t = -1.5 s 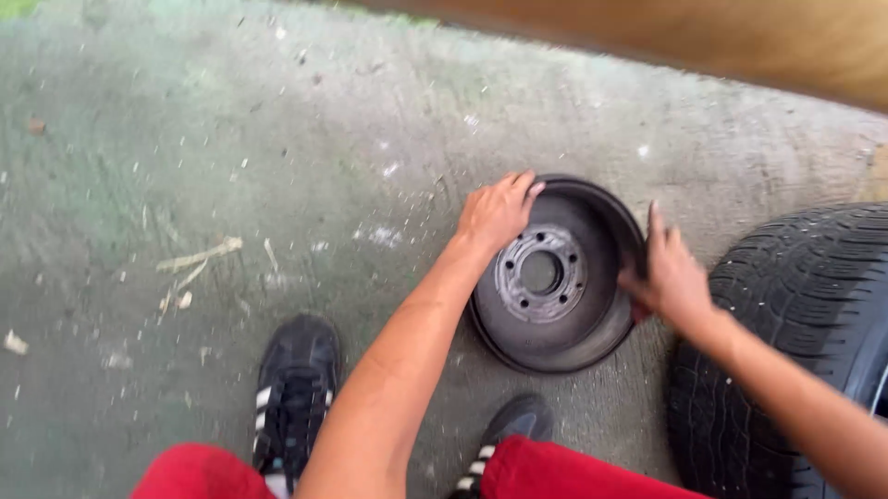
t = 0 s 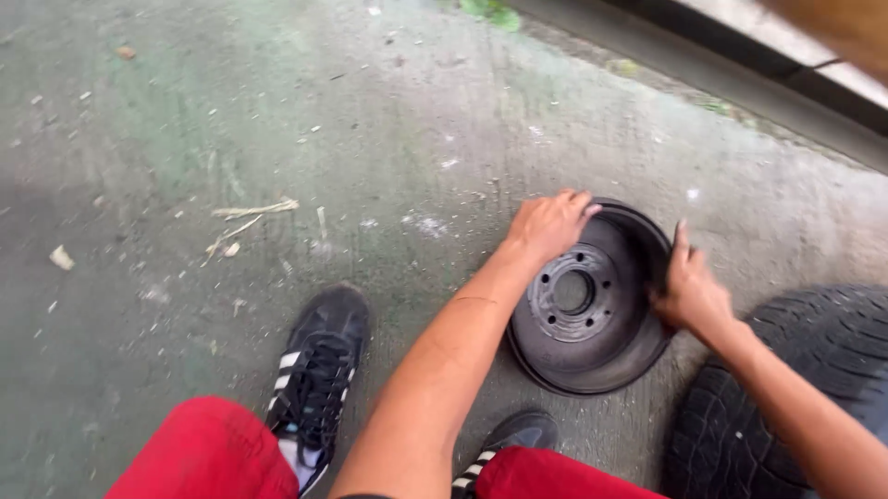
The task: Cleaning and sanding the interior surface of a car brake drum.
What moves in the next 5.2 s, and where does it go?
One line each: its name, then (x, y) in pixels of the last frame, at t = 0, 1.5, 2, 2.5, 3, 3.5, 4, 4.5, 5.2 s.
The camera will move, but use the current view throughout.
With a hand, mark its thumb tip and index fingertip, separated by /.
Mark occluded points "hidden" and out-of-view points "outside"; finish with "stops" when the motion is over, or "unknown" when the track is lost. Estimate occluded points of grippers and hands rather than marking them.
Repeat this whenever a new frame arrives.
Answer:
dark metal brake drum: (590, 295) (579, 278) (612, 261) stops
reddish-brown piece of sandpaper: (660, 312) (702, 368) (694, 347) (666, 343) (668, 348) (653, 366) (666, 371) (598, 345) (574, 345)
left hand: (594, 205)/(582, 199) (572, 198)/(561, 170) (682, 342)/(684, 313) (666, 338)/(652, 331) (658, 346)/(645, 334) (666, 370)/(654, 356) (632, 367)/(616, 354) (562, 283)/(581, 255) (555, 280)/(570, 256)
right hand: (641, 284)/(680, 214) (678, 359)/(688, 353) (712, 351)/(671, 336) (678, 361)/(652, 354) (679, 362)/(680, 344) (659, 384)/(643, 374) (643, 376)/(637, 365) (607, 368)/(606, 343) (578, 342)/(587, 344)

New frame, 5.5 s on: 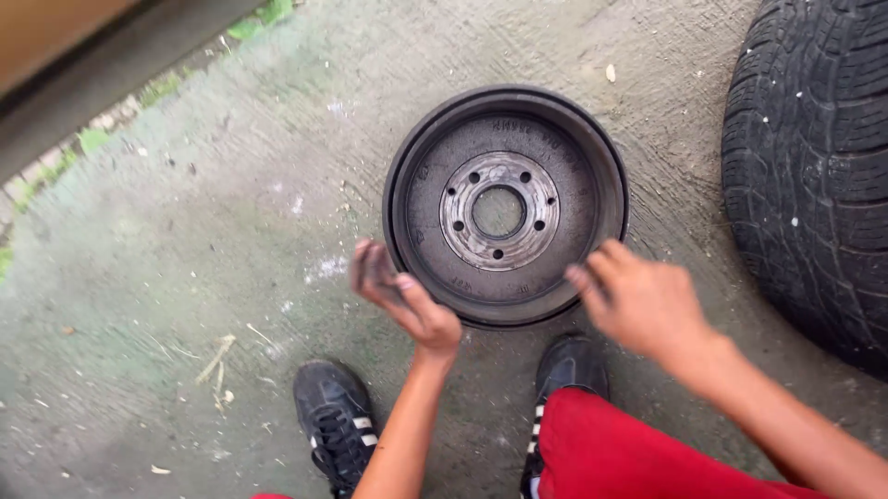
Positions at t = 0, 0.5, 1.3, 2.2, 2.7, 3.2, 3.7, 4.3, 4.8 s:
reddish-brown piece of sandpaper: (590, 273) (597, 265) (542, 307) (429, 303) (431, 306) (414, 254) (415, 275) (420, 208) (405, 235)
left hand: (416, 271)/(388, 239) (358, 244)/(358, 211) (385, 226)/(379, 207) (376, 211)/(382, 185) (373, 213)/(379, 187) (362, 219)/(378, 189) (378, 217)/(378, 189) stops
right hand: (558, 290)/(582, 284) (570, 284)/(600, 263) (500, 339)/(527, 292) (435, 323)/(423, 263) (430, 323)/(417, 250) (406, 278)/(402, 225) (398, 274)/(402, 219) (411, 227)/(405, 179) (411, 230)/(401, 192)

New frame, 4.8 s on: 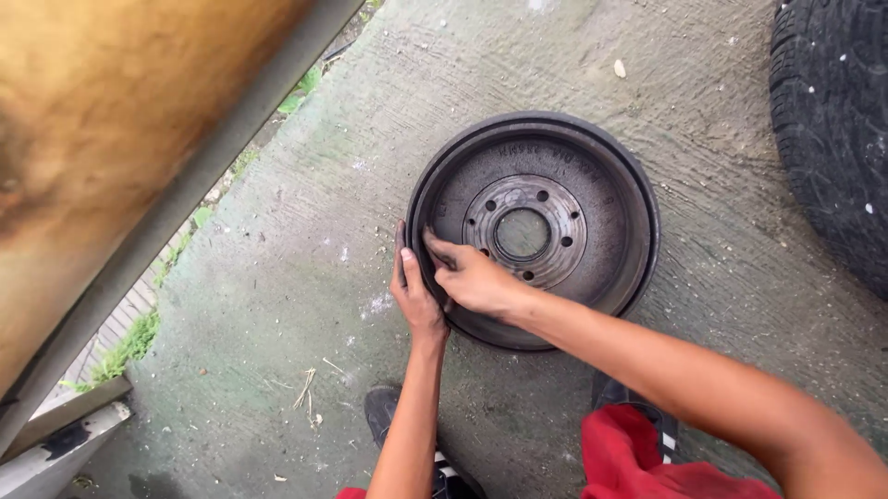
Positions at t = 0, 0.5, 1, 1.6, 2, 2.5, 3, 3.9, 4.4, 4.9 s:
reddish-brown piece of sandpaper: (437, 256) (448, 216) (452, 209) (499, 265) (462, 245) (444, 260) (450, 273) (443, 268) (441, 265) (442, 215)
right hand: (440, 252)/(429, 216) (449, 230)/(445, 186) (452, 221)/(449, 175) (506, 251)/(486, 253) (468, 245)/(469, 237) (448, 265)/(447, 253) (439, 283)/(440, 260) (443, 280)/(442, 267) (433, 270)/(432, 255) (433, 203)/(433, 210)

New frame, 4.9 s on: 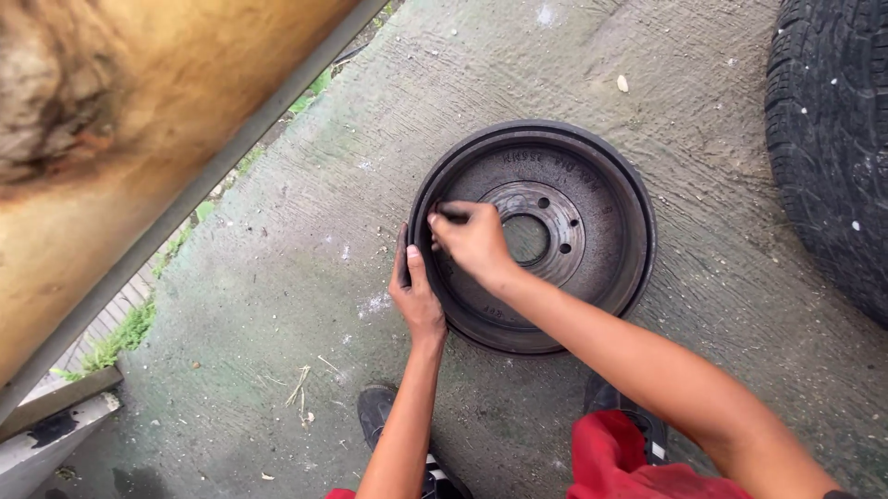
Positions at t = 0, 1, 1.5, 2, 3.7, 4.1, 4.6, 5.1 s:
dark metal brake drum: (531, 236) (527, 242) (528, 240) (529, 239) hidden (526, 238) (518, 223) (512, 228)
reddish-brown piece of sandpaper: (444, 218) (493, 178) (495, 179) (524, 172) hidden hidden (663, 138) (600, 108)
left hand: (412, 246)/(406, 225) (407, 249)/(402, 228) (410, 249)/(404, 228) (409, 248)/(403, 227) (512, 181)/(506, 173) (437, 229)/(430, 215) (450, 233)/(421, 209) (451, 234)/(419, 207)
right hand: (435, 206)/(435, 213) (501, 167)/(489, 172) (502, 171)/(488, 175) (529, 179)/(525, 183) (537, 230)/(542, 224) (690, 234)/(709, 219) (693, 162)/(650, 147) (655, 161)/(632, 147)

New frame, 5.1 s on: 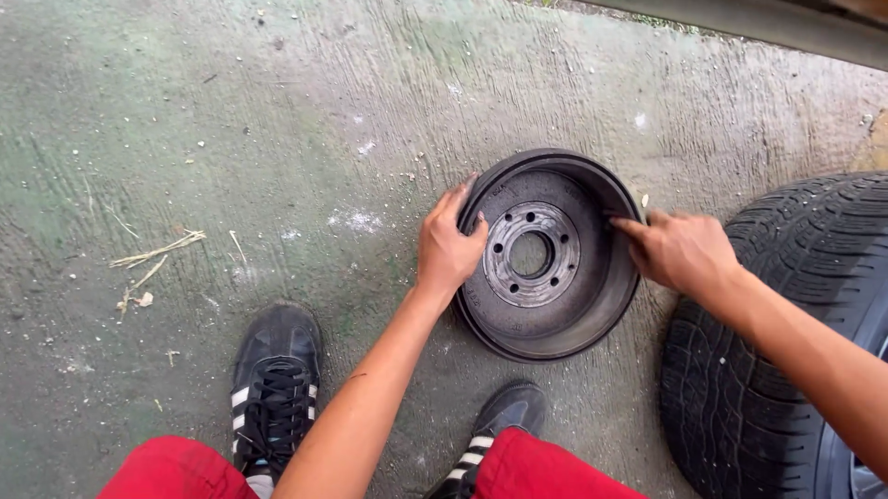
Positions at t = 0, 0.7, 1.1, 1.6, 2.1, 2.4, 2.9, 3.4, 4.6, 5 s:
dark metal brake drum: (547, 255) (542, 254) (540, 257) (543, 250) (541, 248) (541, 247) (539, 249) (534, 254) (528, 255) (527, 252)
reddish-brown piece of sandpaper: (615, 222) (613, 244) (601, 216) (608, 234) (616, 255) (613, 246) (613, 247) (605, 222) (613, 239) (611, 262)
right hand: (624, 278)/(605, 257) (622, 244)/(639, 163) (618, 220)/(619, 160) (624, 245)/(628, 243) (633, 249)/(629, 236) (624, 251)/(627, 242) (614, 231)/(586, 160) (606, 223)/(613, 128) (592, 234)/(635, 130) (597, 252)/(643, 153)

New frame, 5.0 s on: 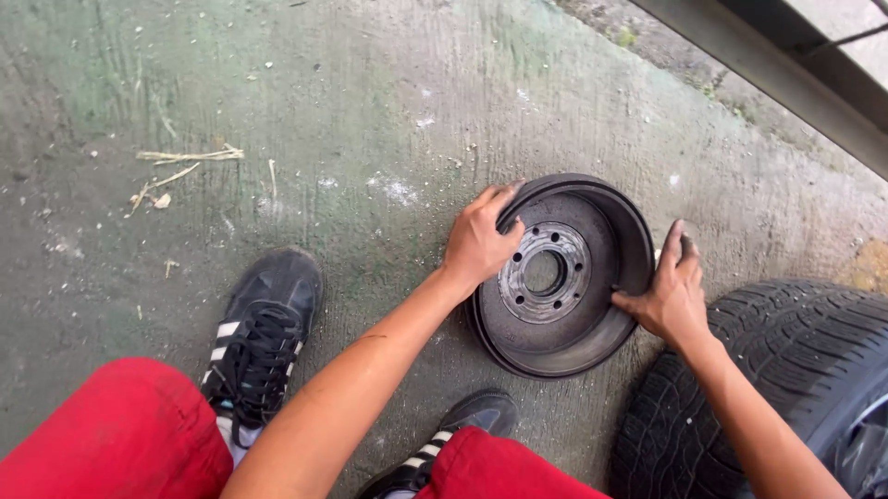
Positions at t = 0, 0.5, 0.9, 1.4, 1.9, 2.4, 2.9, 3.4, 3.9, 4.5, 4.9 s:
dark metal brake drum: (562, 274) (556, 282) (553, 275) (551, 284) (555, 280) (551, 279) (547, 274) (550, 271) (551, 258) stops
reddish-brown piece of sandpaper: (624, 305) (632, 279) (603, 231) (631, 283) (625, 255) (609, 220) (536, 371) (565, 361) (564, 367) (553, 372) (604, 345)
left hand: (516, 220)/(518, 178) (516, 225)/(519, 181) (512, 224)/(518, 181) (528, 218)/(513, 183) (535, 214)/(518, 180) (503, 200)/(503, 179) (514, 193)/(512, 176) (520, 193)/(509, 172) (569, 278)/(577, 250) (561, 452)/(585, 439) (579, 239)/(591, 202)
right hand: (612, 292)/(682, 213) (615, 260)/(662, 169) (595, 235)/(625, 139) (605, 269)/(654, 182) (609, 245)/(624, 156) (595, 215)/(593, 133) (554, 348)/(632, 331) (579, 333)/(654, 324) (582, 342)/(626, 326) (556, 391)/(563, 334) (591, 364)/(592, 344)

